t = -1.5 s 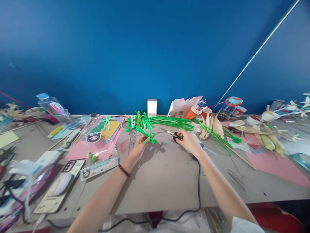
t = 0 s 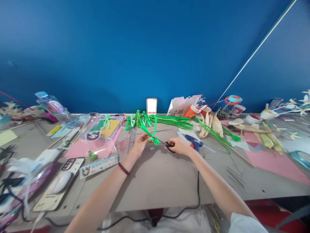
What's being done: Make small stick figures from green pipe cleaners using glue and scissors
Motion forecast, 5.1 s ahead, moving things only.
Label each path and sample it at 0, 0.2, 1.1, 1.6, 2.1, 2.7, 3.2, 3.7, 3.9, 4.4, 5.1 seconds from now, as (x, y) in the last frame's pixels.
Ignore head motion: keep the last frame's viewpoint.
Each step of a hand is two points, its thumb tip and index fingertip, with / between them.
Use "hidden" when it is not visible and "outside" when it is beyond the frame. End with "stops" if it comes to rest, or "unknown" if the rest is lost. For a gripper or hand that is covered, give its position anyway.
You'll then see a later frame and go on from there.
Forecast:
black-handled scissors: (168, 144) (167, 145) (167, 147) (166, 147) (166, 147) (165, 148) (169, 136) (168, 140) (165, 140) (164, 143) (164, 143)
right hand: (165, 148)/(172, 148) (167, 148)/(171, 151) (163, 149)/(170, 151) (165, 149)/(168, 153) (163, 150)/(169, 153) (163, 149)/(167, 153) (168, 140)/(170, 141) (167, 143)/(167, 140) (167, 140)/(166, 140) (156, 137)/(156, 138) (155, 136)/(157, 138)

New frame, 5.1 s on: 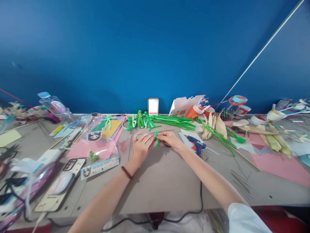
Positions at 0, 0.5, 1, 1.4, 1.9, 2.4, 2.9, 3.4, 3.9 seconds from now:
left hand: (155, 143)/(157, 138) (154, 140)/(156, 138) (154, 141)/(157, 138) (154, 139)/(156, 139) (157, 141)/(158, 141) (157, 142)/(159, 143) (157, 141)/(158, 143) (159, 142)/(159, 141) (158, 141)/(159, 144)

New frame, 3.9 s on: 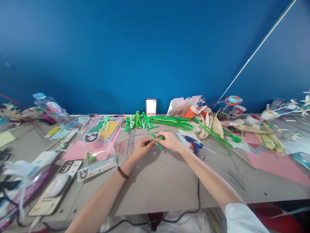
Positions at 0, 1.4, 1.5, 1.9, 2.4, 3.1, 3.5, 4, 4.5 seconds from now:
green pipe cleaner stick figure: (156, 140) (154, 136) (154, 136) (155, 136) (150, 134) (149, 135) (149, 135) (150, 133) (150, 139)
left hand: (156, 142)/(157, 144) (157, 143)/(159, 146) (157, 143)/(159, 147) (158, 143)/(159, 147) (151, 137)/(151, 138) (151, 138)/(150, 140) (150, 137)/(149, 136) (148, 136)/(147, 137) (137, 130)/(146, 134)
right hand: (157, 139)/(156, 141) (152, 139)/(157, 144) (152, 138)/(156, 143) (152, 137)/(154, 141) (152, 139)/(151, 140) (152, 140)/(151, 142) (152, 139)/(151, 138) (154, 138)/(152, 134) (151, 143)/(151, 143)

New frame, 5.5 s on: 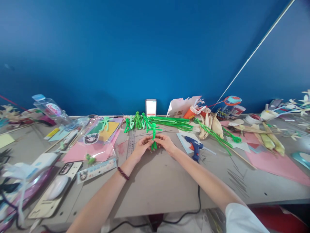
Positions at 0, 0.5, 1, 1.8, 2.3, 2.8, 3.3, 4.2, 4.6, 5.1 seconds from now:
green pipe cleaner stick figure: (154, 136) (154, 136) (150, 136) (148, 138) (150, 139) stops
left hand: (154, 142)/(154, 138) (155, 143)/(154, 141) (153, 140)/(153, 140) (153, 139)/(150, 141) (154, 142)/(151, 143) (152, 139)/(151, 140) (153, 140)/(151, 145) (150, 139)/(151, 140) (153, 142)/(152, 145) (155, 142)/(153, 142)
right hand: (154, 139)/(153, 137) (154, 141)/(154, 137) (152, 143)/(151, 138) (153, 142)/(153, 140) (156, 140)/(154, 141) (154, 142)/(151, 141) (154, 144)/(152, 144) (157, 140)/(154, 139) (156, 141)/(154, 141) (157, 142)/(155, 144)

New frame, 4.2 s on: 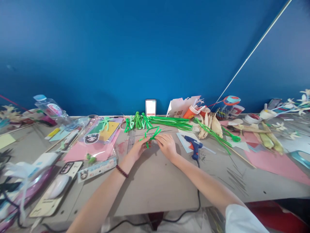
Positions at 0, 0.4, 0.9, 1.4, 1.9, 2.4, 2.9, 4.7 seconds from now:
green pipe cleaner stick figure: (150, 138) (151, 140) (151, 140) (150, 139) (149, 141) (149, 144) (151, 138) (141, 134)
left hand: (150, 139)/(151, 139) (153, 142)/(151, 144) (154, 141)/(153, 142) (152, 139)/(151, 142) (153, 140)/(150, 143) (152, 142)/(150, 144) (148, 136)/(150, 138) (142, 135)/(143, 135)
right hand: (157, 139)/(154, 138) (156, 141)/(154, 140) (157, 141)/(155, 143) (155, 140)/(152, 140) (156, 140)/(152, 137) (155, 144)/(152, 144) (156, 140)/(155, 140) (149, 132)/(147, 133)

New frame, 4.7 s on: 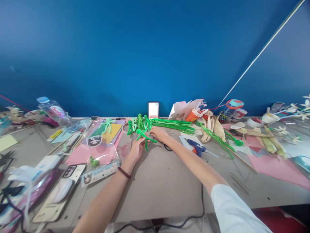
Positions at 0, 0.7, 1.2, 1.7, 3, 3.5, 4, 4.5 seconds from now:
short green pipe cleaner piece: (150, 131) (149, 134) (154, 140) (154, 139) (154, 138) (155, 136) (157, 137) (157, 134)
left hand: (146, 138)/(146, 138) (150, 141)/(150, 136) (149, 140)/(148, 138) (151, 140)/(149, 141) (151, 140)/(152, 143) (150, 140)/(151, 142) (151, 138)/(151, 143) (151, 140)/(151, 140)
right hand: (151, 134)/(150, 135) (156, 127)/(153, 129) (156, 138)/(154, 140) (154, 138)/(152, 139) (153, 139)/(149, 139) (152, 138)/(149, 137) (152, 138)/(151, 136) (151, 137)/(151, 138)

